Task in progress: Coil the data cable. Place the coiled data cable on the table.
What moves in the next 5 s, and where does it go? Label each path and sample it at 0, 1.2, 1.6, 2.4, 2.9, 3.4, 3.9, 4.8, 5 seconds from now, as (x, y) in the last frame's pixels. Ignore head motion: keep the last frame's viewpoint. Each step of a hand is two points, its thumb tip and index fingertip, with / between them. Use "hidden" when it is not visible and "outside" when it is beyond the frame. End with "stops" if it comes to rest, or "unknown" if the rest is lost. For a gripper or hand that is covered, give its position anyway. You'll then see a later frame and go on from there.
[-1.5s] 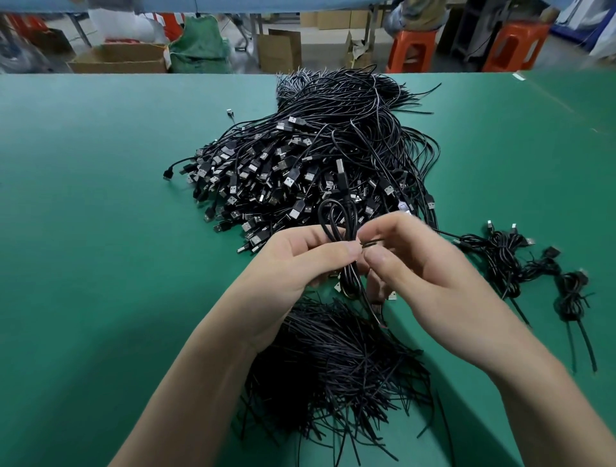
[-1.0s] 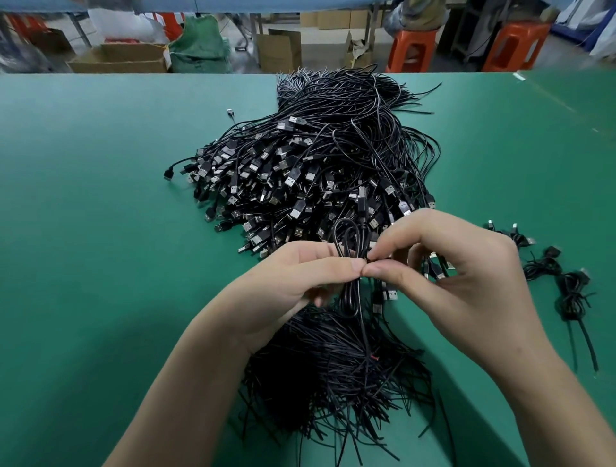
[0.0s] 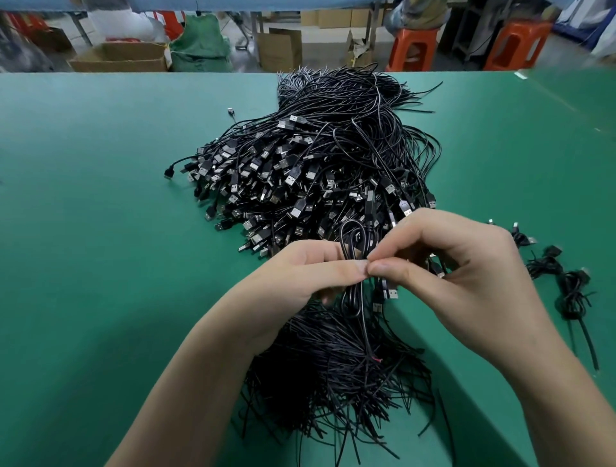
black USB data cable: (355, 265) (375, 238) (376, 222) (373, 225) (378, 250) (372, 225) (375, 220) (506, 253) (509, 255)
left hand: (367, 271)/(353, 281) (359, 236)/(378, 210) (371, 239)/(379, 218) (369, 242)/(358, 177) (360, 238)/(382, 228) (367, 246)/(355, 194) (360, 237)/(368, 197) (368, 194)/(362, 173) (391, 172)/(358, 185)
right hand: (370, 264)/(374, 262) (388, 242)/(392, 242) (386, 229)/(386, 239) (384, 231)/(385, 240) (386, 237)/(387, 241) (379, 236)/(379, 249) (381, 231)/(375, 244) (474, 255)/(503, 239) (423, 246)/(434, 236)

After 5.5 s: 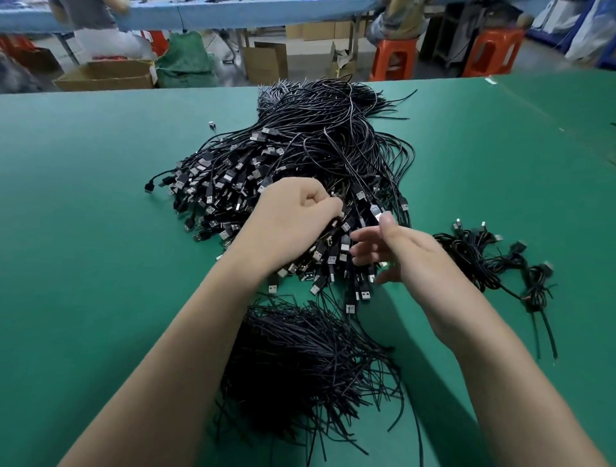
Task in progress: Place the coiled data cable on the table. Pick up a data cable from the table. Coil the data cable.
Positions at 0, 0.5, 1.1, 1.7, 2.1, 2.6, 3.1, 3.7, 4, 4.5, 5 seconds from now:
black USB data cable: (339, 217) (332, 243) (349, 223) (374, 219) (362, 211) (454, 217) (345, 255) (400, 236) (348, 250) (332, 259) (313, 261)
left hand: (337, 200)/(325, 221) (301, 245)/(307, 253) (336, 251)/(360, 246) (350, 257)/(331, 278) (326, 223)/(340, 237) (380, 285)/(363, 308) (337, 247)/(318, 275) (353, 276)/(351, 297) (326, 268)/(325, 278) (316, 244)/(318, 261) (308, 230)/(310, 238)
right hand: (383, 212)/(351, 241) (352, 224)/(338, 237) (372, 208)/(370, 265) (366, 209)/(332, 225) (390, 191)/(366, 216) (501, 151)/(438, 133) (348, 217)/(320, 258) (411, 184)/(373, 189) (341, 231)/(345, 256) (321, 259)/(303, 293) (313, 246)/(314, 261)

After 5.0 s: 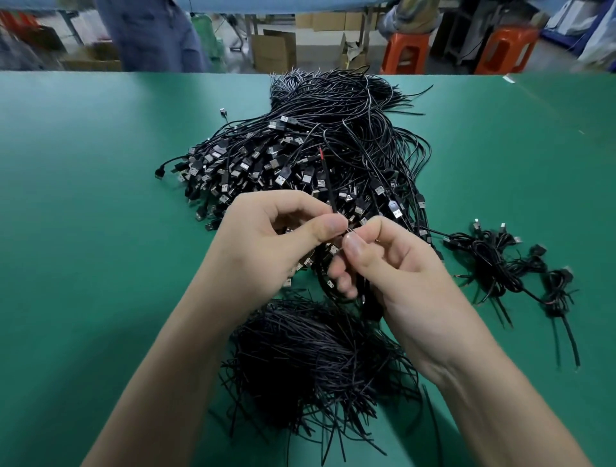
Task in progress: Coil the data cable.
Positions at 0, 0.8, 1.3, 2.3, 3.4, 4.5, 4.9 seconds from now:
black USB data cable: (342, 255) (348, 224) (344, 221) (340, 268) (403, 228) (368, 223) (367, 225)
left hand: (338, 223)/(339, 231) (369, 217)/(362, 243) (347, 210)/(360, 217) (335, 256)/(312, 297) (329, 234)/(340, 263) (321, 209)/(329, 218) (328, 228)/(350, 220)
right hand: (344, 240)/(343, 255) (352, 244)/(348, 263) (349, 241)/(338, 262) (320, 276)/(333, 270) (410, 202)/(380, 236) (363, 219)/(362, 257) (360, 234)/(351, 259)

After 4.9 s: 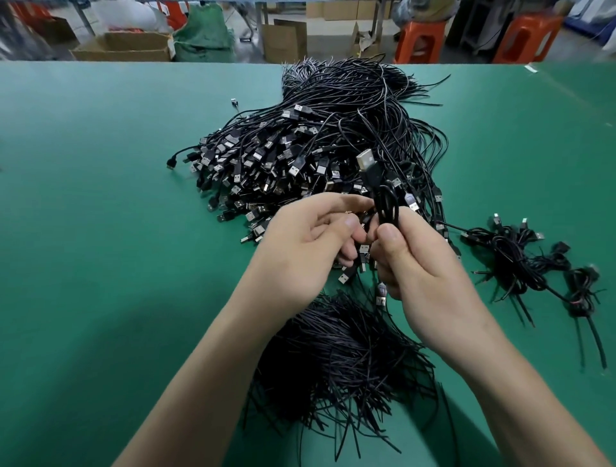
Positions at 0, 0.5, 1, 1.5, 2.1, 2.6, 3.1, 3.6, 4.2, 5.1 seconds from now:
black USB data cable: (387, 217) (380, 218) (398, 211) (399, 211) (395, 222) (392, 225) (379, 214) (384, 215) (364, 223) (388, 215)
black twist tie: hidden hidden (367, 230) (394, 217) (407, 218) (401, 221) (389, 214) (398, 220) (383, 216) hidden
left hand: (345, 220)/(369, 211) (358, 215)/(377, 227) (367, 230)/(386, 212) (383, 221)/(391, 210) (385, 220)/(395, 235) (381, 220)/(403, 251) (383, 214)/(372, 205) (377, 218)/(372, 191) (365, 215)/(371, 191) (382, 228)/(390, 203)
right hand: (380, 225)/(371, 252) (379, 224)/(372, 256) (394, 213)/(378, 245) (392, 211)/(398, 263) (397, 225)/(383, 271) (391, 228)/(405, 280) (374, 225)/(384, 267) (382, 225)/(392, 263) (369, 230)/(376, 226) (391, 216)/(393, 227)

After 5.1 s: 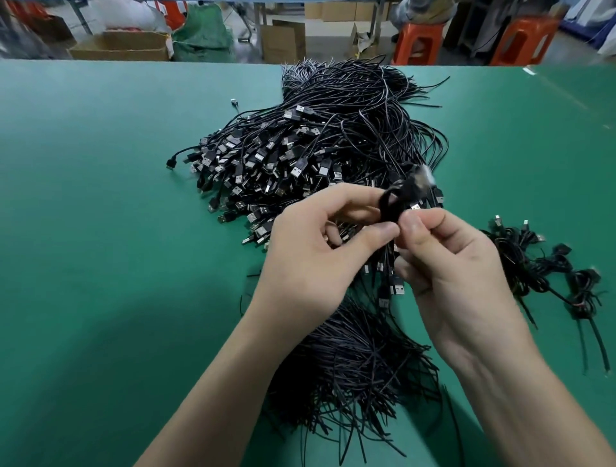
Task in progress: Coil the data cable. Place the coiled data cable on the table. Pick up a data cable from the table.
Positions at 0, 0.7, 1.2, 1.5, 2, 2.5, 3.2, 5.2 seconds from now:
black USB data cable: (395, 217) (390, 224) (414, 240) (395, 217) (400, 225) (401, 220) (403, 241) hidden
left hand: (387, 230)/(397, 205) (391, 243)/(383, 188) (392, 231)/(414, 228) (400, 246)/(383, 196) (374, 231)/(405, 212) (387, 245)/(396, 201) (373, 234)/(397, 226) (493, 262)/(495, 281)
right hand: (397, 218)/(399, 230) (400, 221)/(400, 226) (397, 230)/(404, 229) (405, 220)/(404, 228) (399, 230)/(408, 228) (400, 232)/(404, 233) (404, 217)/(377, 215) unknown

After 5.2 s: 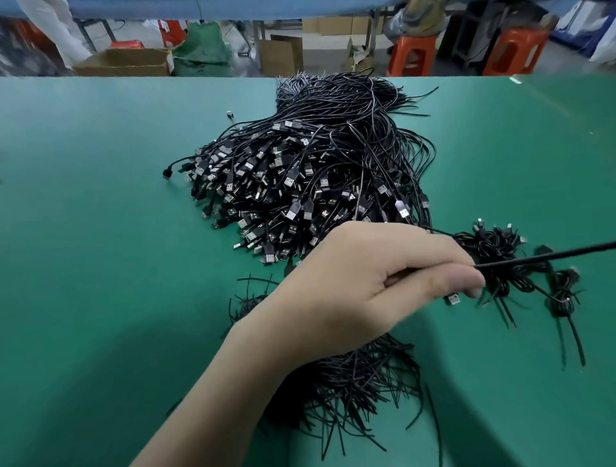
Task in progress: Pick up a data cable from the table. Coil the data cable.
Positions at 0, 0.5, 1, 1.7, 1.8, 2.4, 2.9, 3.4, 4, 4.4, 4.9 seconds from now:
black USB data cable: (510, 262) (447, 258) (393, 255) (430, 233) (459, 236) (402, 269) (468, 227) (416, 273) (419, 242) (437, 234) (381, 241)

